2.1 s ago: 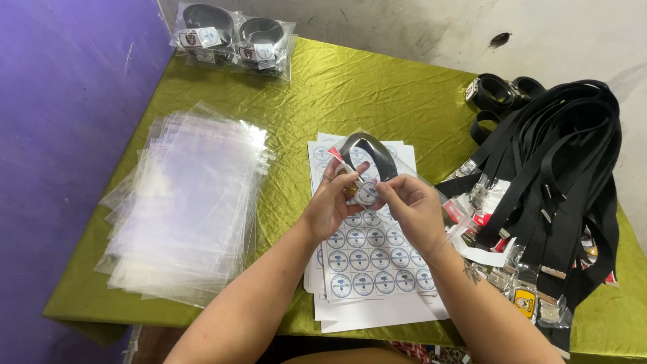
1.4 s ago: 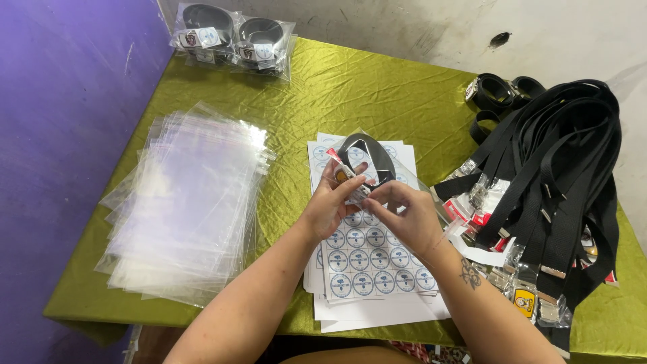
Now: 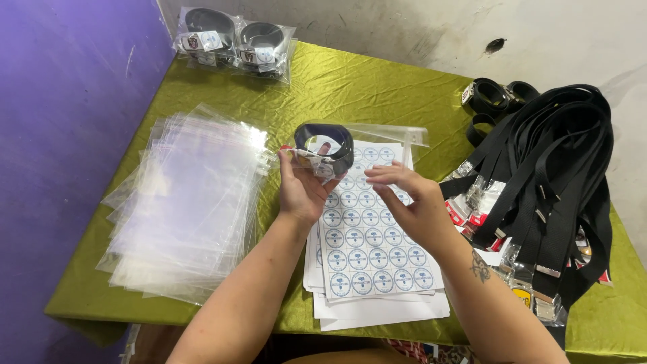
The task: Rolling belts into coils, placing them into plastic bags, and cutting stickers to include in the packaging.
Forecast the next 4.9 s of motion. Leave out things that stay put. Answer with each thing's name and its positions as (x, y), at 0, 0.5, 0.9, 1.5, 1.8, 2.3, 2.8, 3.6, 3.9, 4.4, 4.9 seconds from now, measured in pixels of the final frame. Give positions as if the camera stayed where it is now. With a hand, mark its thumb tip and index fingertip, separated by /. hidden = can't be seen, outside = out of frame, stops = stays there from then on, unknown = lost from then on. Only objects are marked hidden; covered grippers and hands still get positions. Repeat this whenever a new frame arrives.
coiled black belt in clear plastic bag: (326, 150) (318, 139) (330, 138) (363, 200) (359, 200) (357, 195) (357, 196) (357, 196) (360, 188) stops
left hand: (278, 151)/(306, 148) (261, 155)/(283, 133) (272, 161)/(286, 133) (339, 159)/(343, 176) (343, 168)/(342, 167) (334, 162)/(332, 158) (331, 164)/(326, 160) (330, 161)/(329, 156) (330, 156)/(330, 149) (335, 158)/(336, 149) (332, 156)/(336, 147)
right hand: (372, 188)/(368, 181) (368, 189)/(373, 192) (371, 161)/(374, 164) (404, 174)/(406, 178) (400, 173)/(400, 175) (399, 173)/(399, 170) (398, 177)/(404, 170) (397, 177)/(399, 167) (406, 172)/(410, 162) stops

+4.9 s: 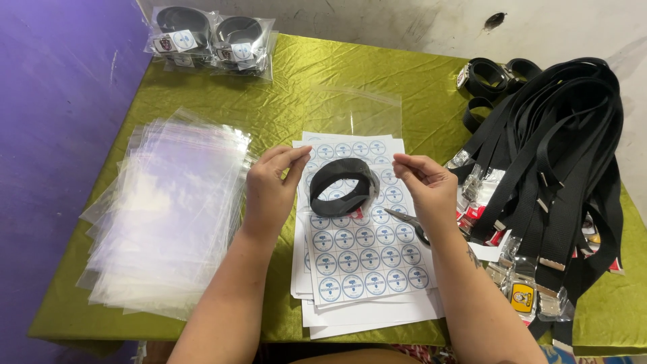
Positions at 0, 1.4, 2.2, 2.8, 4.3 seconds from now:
coiled black belt in clear plastic bag: (343, 184) (360, 166) (349, 174) (344, 167) (300, 59)
left hand: (307, 156)/(310, 146) (313, 165)/(341, 156) (327, 162)/(335, 166) (319, 157)/(312, 149) (319, 161)/(312, 150)
right hand: (392, 168)/(395, 157) (404, 169)/(404, 165) (373, 177)/(373, 171) (365, 178)/(367, 168) (313, 54)/(334, 54)

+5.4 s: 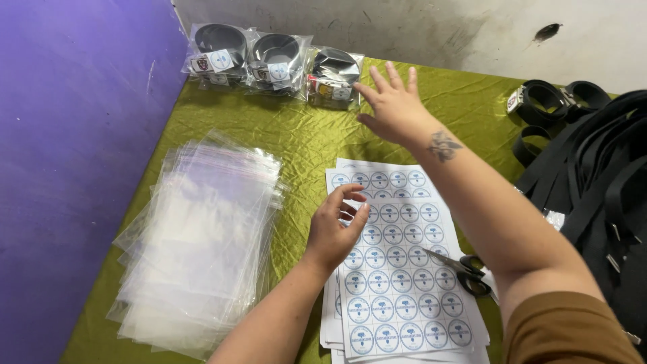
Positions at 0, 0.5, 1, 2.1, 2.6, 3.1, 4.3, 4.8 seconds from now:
black belt with red-emblem metal buckle: hidden hidden (560, 178) (559, 158) (581, 162) (617, 199) (579, 174) (599, 152)
left hand: (367, 207)/(364, 191) (365, 209)/(365, 196) (372, 214)/(372, 202) (398, 237)/(393, 210) (395, 235)/(397, 216) (399, 240)/(397, 215) (407, 244)/(413, 230) (410, 239)/(416, 223)
right hand: (355, 118)/(352, 83) (546, 194)/(534, 193) (505, 218)/(526, 209) (427, 224)/(437, 196) (472, 206)/(487, 189) (526, 228)/(569, 212) outside unknown

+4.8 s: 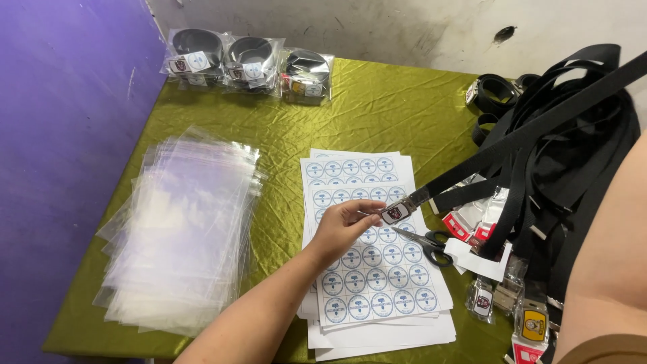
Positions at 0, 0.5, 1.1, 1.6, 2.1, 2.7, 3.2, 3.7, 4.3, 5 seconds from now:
black belt with red-emblem metal buckle: (531, 131) (509, 111) (380, 188) (375, 200) (370, 202) (371, 209) (372, 208) (358, 237) (377, 211) (365, 204)
left hand: (380, 220)/(385, 206) (330, 194)/(337, 181) (285, 178)/(289, 163) (325, 197)/(327, 181) (340, 196)/(340, 197) (337, 188)/(336, 218) (359, 210)/(358, 217) (284, 171)/(296, 176) (327, 187)/(331, 177) (362, 213)/(358, 200)

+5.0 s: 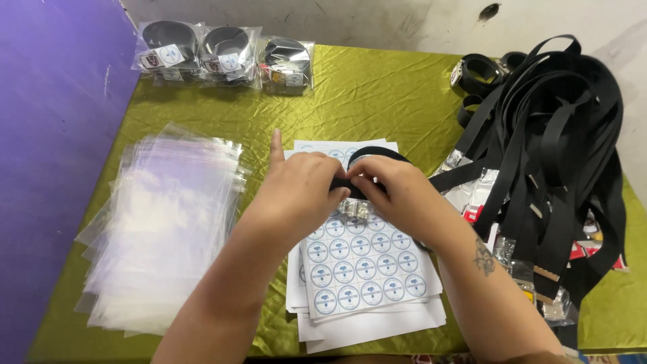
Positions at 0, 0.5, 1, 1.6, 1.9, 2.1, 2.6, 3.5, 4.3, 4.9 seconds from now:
black belt with red-emblem metal buckle: (348, 186) (351, 215) (346, 209) (354, 217) (350, 208) (347, 207) (346, 214) (335, 200) (352, 211) (356, 212)
left hand: (345, 195)/(342, 183) (337, 218)/(327, 222) (316, 205)/(309, 214) (345, 209)/(323, 224) (323, 200)/(311, 217) (317, 196)/(307, 212) (317, 204)/(313, 211) (299, 186)/(298, 195) (337, 207)/(324, 214) (352, 210)/(342, 213)
right hand: (357, 180)/(350, 176) (363, 211)/(381, 223) (376, 202)/(387, 217) (362, 201)/(346, 216) (382, 173)/(339, 204) (387, 168)/(335, 206) (396, 156)/(326, 169) (368, 196)/(347, 212) (367, 204)/(364, 221) (366, 204)/(363, 222)

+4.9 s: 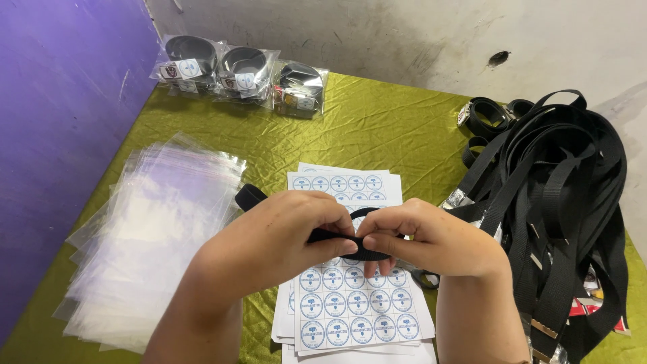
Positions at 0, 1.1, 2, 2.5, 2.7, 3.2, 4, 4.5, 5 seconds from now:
black belt with red-emblem metal buckle: (356, 248) (344, 232) (353, 237) (359, 237) (351, 222) (355, 225) (327, 229) (313, 216) (307, 214)
left hand: (352, 245)/(341, 246) (306, 217)/(300, 225) (344, 228)/(342, 209) (336, 230)/(327, 231) (314, 205)/(305, 210) (335, 209)/(331, 213) (342, 238)/(334, 239) (282, 204)/(288, 198) (325, 217)/(319, 215)
right hand: (366, 241)/(361, 258) (384, 235)/(379, 252) (376, 246)/(373, 256) (382, 242)/(381, 254) (397, 234)/(395, 249) (390, 238)/(388, 251) (375, 247)/(376, 257) (386, 240)/(387, 255) (380, 244)/(381, 256)

